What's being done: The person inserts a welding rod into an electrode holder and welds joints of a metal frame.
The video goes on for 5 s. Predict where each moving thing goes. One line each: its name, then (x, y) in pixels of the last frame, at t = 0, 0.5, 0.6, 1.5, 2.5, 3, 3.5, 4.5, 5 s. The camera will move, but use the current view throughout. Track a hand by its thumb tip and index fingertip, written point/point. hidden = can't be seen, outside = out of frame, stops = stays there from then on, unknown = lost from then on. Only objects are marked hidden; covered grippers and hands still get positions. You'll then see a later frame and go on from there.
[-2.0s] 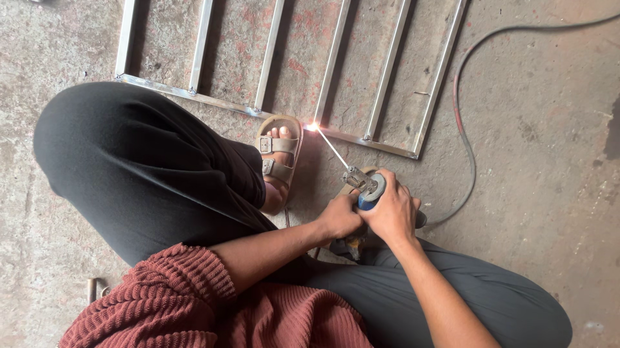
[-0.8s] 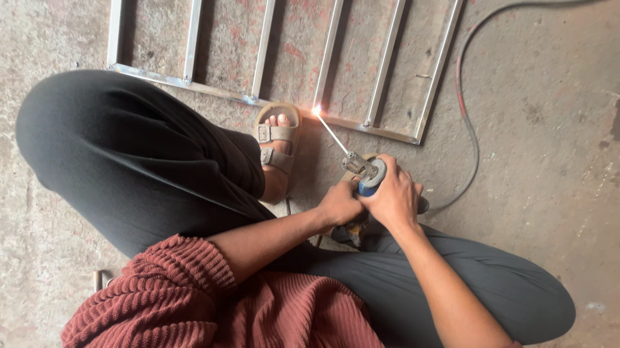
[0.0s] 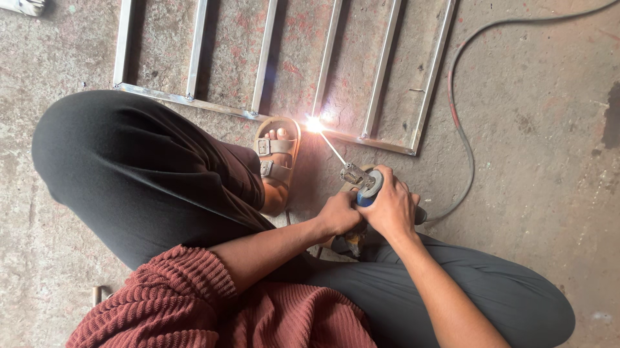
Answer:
blue and black electrode holder: (367, 186) (395, 172) (400, 171) (426, 193) (418, 200) (428, 210) (416, 197) stops
thin welding rod: (333, 149) (363, 117) (367, 118) (404, 145) (395, 156) (401, 162) (390, 151) stops
dark welding goggles: (348, 244) (352, 236) (352, 238) (382, 250) (375, 251) (381, 262) (374, 251) stops
left hand: (359, 216)/(365, 196) (368, 208)/(367, 182) (369, 214)/(371, 189) (391, 234)/(391, 194) (389, 233)/(392, 209) (392, 242)/(396, 214) (390, 230)/(392, 205) (386, 228)/(389, 203) (389, 227)/(391, 199)
right hand: (354, 199)/(377, 168) (370, 188)/(409, 155) (373, 185)/(413, 153) (396, 202)/(440, 181) (393, 211)/(431, 186) (397, 220)/(439, 198) (390, 208)/(427, 185) stops

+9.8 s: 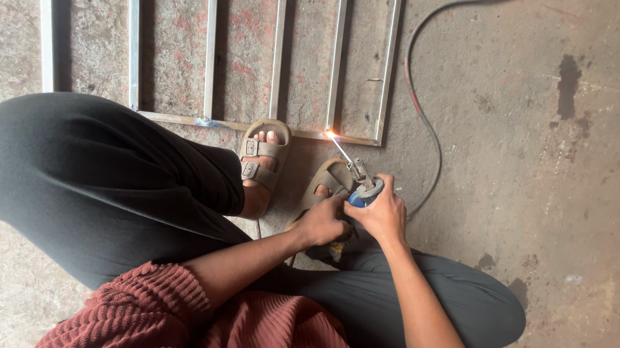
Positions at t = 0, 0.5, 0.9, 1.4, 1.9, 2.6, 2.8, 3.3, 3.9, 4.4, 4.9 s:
blue and black electrode holder: (367, 188) (371, 187) (370, 186) (367, 188) (368, 186) (368, 186) (368, 186) (368, 185) (367, 184) (382, 180) (386, 178)
thin welding rod: (342, 150) (342, 144) (340, 145) (348, 157) (344, 149) (343, 149) (346, 151) (343, 148) (343, 147) (358, 134) (362, 133)
dark welding goggles: (331, 250) (335, 248) (334, 246) (333, 250) (332, 249) (332, 249) (332, 249) (332, 250) (331, 248) (335, 244) (343, 239)
left hand: (348, 229)/(352, 198) (345, 224)/(348, 190) (345, 224)/(346, 189) (349, 226)/(351, 194) (346, 227)/(352, 197) (347, 227)/(351, 193) (347, 227)/(352, 194) (346, 227)/(350, 187) (345, 225)/(348, 187) (346, 223)/(350, 183) (350, 218)/(354, 181)
right hand: (346, 203)/(379, 175) (347, 199)/(381, 174) (346, 199)/(380, 173) (345, 201)/(378, 175) (346, 203)/(381, 174) (346, 202)/(381, 174) (346, 202)/(381, 173) (346, 201)/(381, 172) (344, 200)/(380, 170) (356, 191)/(395, 168) (359, 189)/(397, 165)

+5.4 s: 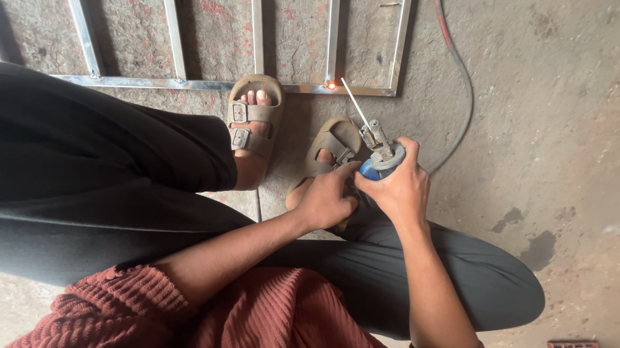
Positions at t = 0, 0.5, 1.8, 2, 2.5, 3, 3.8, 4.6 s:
blue and black electrode holder: (386, 158) (402, 155) (475, 226) (478, 192) (479, 179) (447, 177) (449, 171) (443, 169)
thin welding rod: (356, 102) (374, 92) (463, 133) (454, 118) (464, 110) (444, 112) (445, 118) (439, 115)
dark welding goggles: (339, 224) hidden (396, 264) (406, 226) (419, 207) (414, 212) (405, 222) (399, 221)
left hand: (350, 200)/(358, 162) (368, 196)/(367, 150) (399, 266)/(413, 230) (404, 227)/(417, 196) (418, 189)/(420, 171) (417, 204)/(412, 181) (414, 195)/(419, 172) (408, 192)/(413, 167)
right hand: (356, 172)/(400, 139) (371, 165)/(420, 138) (424, 218)/(503, 211) (430, 195)/(502, 179) (438, 176)/(501, 167) (414, 171)/(470, 169) (416, 167)/(465, 159) (411, 166)/(460, 156)

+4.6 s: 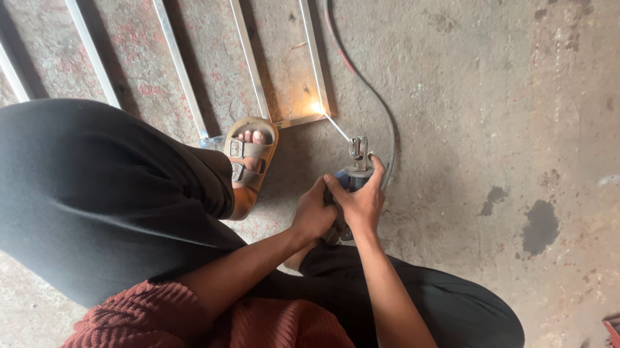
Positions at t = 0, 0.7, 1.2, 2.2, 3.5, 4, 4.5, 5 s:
thin welding rod: (338, 128) (339, 127) (339, 128) (340, 125) (341, 124) (341, 126) (351, 118) (343, 126)

